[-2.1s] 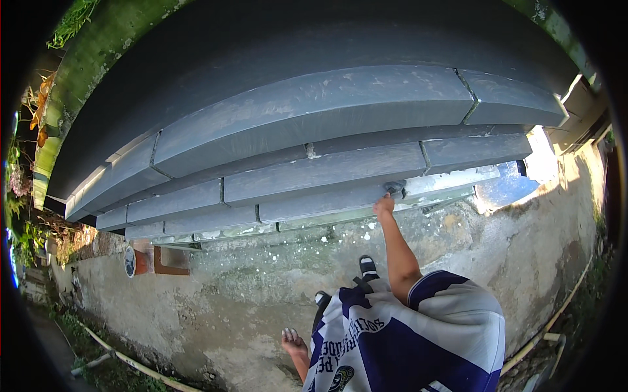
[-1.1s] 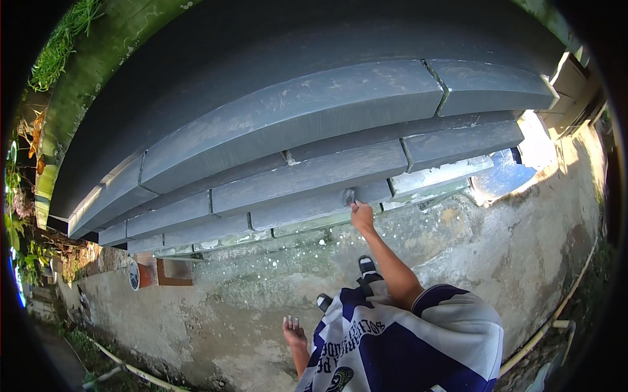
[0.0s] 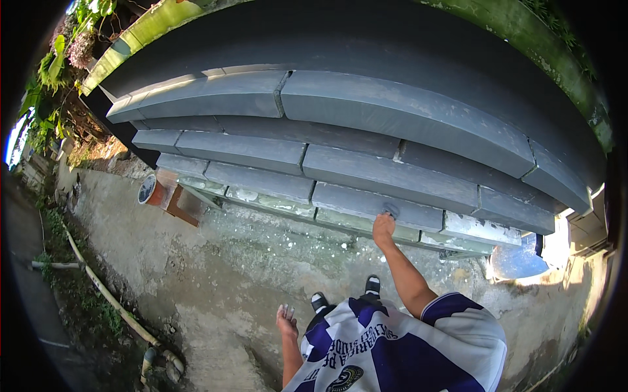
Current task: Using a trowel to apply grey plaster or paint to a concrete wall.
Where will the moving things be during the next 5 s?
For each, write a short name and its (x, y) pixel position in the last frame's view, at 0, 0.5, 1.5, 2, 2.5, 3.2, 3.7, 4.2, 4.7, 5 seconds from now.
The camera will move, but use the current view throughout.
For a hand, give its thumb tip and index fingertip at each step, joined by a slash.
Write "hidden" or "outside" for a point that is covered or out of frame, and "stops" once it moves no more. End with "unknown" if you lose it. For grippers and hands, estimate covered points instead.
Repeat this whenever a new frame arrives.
grey paint brush: (390, 212) (323, 195) (418, 259) (414, 238) (414, 222) (434, 220) (437, 220) (379, 209) (387, 220) (377, 205)
left hand: (281, 310)/(282, 305) (264, 324)/(265, 319) (294, 254)/(296, 250) (338, 273)/(340, 268) (307, 290)/(307, 286) (301, 290)/(301, 286) (304, 288)/(304, 285) (300, 294)/(300, 291) (286, 304)/(288, 299) (282, 300)/(284, 295)
right hand: (380, 216)/(382, 217) (331, 205)/(327, 196) (416, 274)/(424, 268) (415, 246)/(407, 252) (415, 226)/(410, 238) (428, 239)/(435, 228) (431, 235)/(435, 225) (380, 219)/(378, 211) (378, 235)/(387, 221) (381, 217)/(377, 205)

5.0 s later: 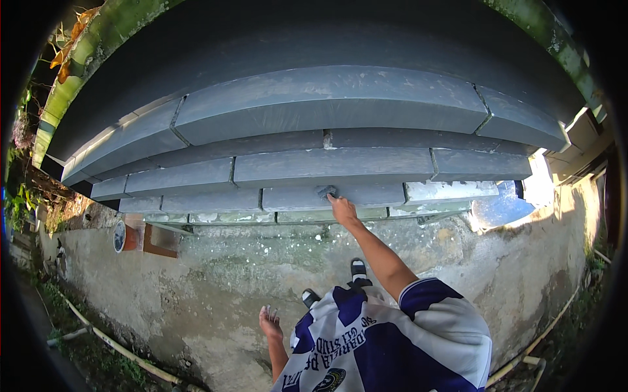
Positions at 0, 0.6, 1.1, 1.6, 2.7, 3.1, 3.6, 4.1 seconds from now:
grey paint brush: (331, 194) (375, 199) (355, 197) (335, 200) (266, 193) (298, 197) (292, 200) (284, 202)
left hand: (264, 311)/(265, 306) (269, 331)/(268, 326) (296, 301)/(298, 298) (277, 333)/(278, 329) (256, 331)/(257, 329) (255, 325)/(257, 323) (242, 300)/(245, 298) (213, 300)/(217, 300)
right hand: (337, 205)/(331, 194) (367, 214)/(377, 203) (362, 198)/(366, 204) (313, 203)/(315, 207) (274, 208)/(272, 198) (303, 213)/(304, 201) (288, 210)/(293, 202) (279, 213)/(288, 206)

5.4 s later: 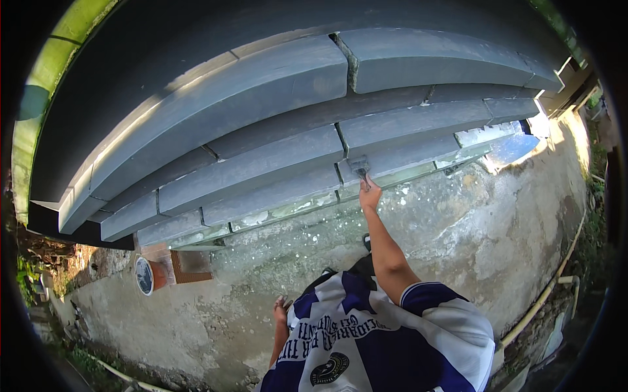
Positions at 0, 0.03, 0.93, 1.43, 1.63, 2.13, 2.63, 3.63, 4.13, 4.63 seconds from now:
grey paint brush: (361, 170) (367, 170) (395, 163) (393, 163) (352, 178) (382, 172) (416, 159) (411, 169) (391, 178) (384, 172)
left hand: (278, 297)/(279, 294) (279, 296)/(280, 293) (299, 289)/(298, 287) (309, 282)/(307, 279) (309, 285)/(308, 283) (304, 292)/(304, 290) (303, 284)/(302, 282) (309, 288)/(308, 286) (310, 288)/(309, 285) (309, 293)/(309, 291)
right hand: (362, 181)/(367, 174) (362, 181)/(368, 175) (397, 172)/(401, 167) (390, 176)/(393, 169) (367, 184)/(369, 176) (387, 185)/(390, 178) (414, 176)/(416, 173) (412, 183)/(414, 173) (388, 189)/(393, 194) (388, 178)/(389, 191)

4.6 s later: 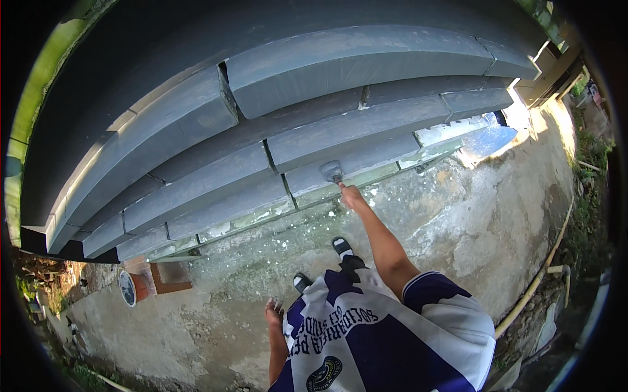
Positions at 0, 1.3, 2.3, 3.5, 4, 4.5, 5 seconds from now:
grey paint brush: (336, 176) (372, 165) (334, 168) (389, 154) (349, 172) (388, 159) (278, 184)
right hand: (340, 183)/(342, 196) (366, 172)/(367, 174) (333, 178)/(334, 180) (398, 155)/(403, 157) (344, 186)/(347, 178) (390, 159)/(394, 162) (287, 189)/(291, 192)

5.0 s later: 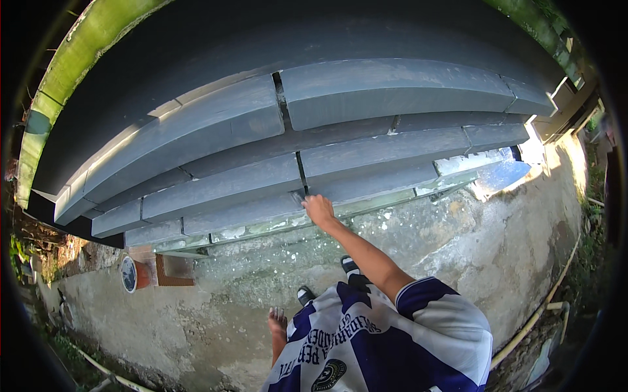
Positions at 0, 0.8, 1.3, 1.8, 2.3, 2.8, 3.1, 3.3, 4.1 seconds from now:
grey paint brush: (302, 197) (405, 192) (400, 185) (358, 204) (439, 225) (306, 255) (258, 267) (237, 286) (169, 316)
left hand: (270, 309)/(274, 306) (274, 302)/(276, 301) (279, 302)/(281, 300) (277, 303)/(280, 302) (293, 315)/(294, 313) (310, 341)/(307, 338) (298, 356)/(294, 353) (291, 370)/(286, 368) (275, 388)/(273, 388)
right hand: (310, 203)/(314, 206) (405, 201)/(401, 208) (402, 207)/(404, 191) (381, 203)/(375, 206) (434, 225)/(432, 230) (319, 251)/(319, 251) (273, 274)/(272, 270) (250, 289)/(250, 288) (173, 312)/(176, 315)

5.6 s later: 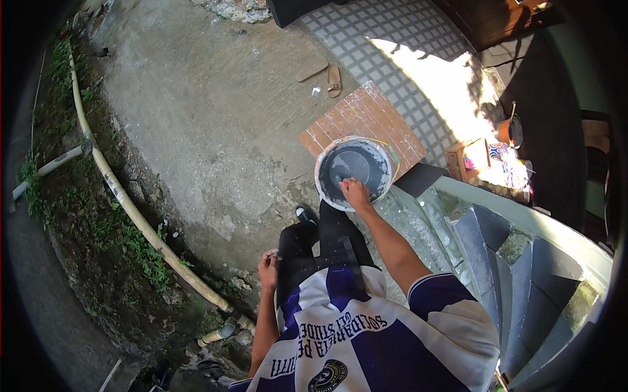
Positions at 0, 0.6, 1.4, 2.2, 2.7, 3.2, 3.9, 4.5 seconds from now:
grey paint brush: (343, 176) (336, 178) (344, 177) (342, 173) (337, 185) (349, 175) (354, 166) (350, 181)
left hand: (273, 255)/(275, 251) (292, 259)/(294, 255) (288, 264)/(292, 257) (287, 268)/(290, 257) (286, 265)/(288, 253) (287, 263)/(289, 252) (283, 251)/(285, 245) (262, 245)/(265, 239)

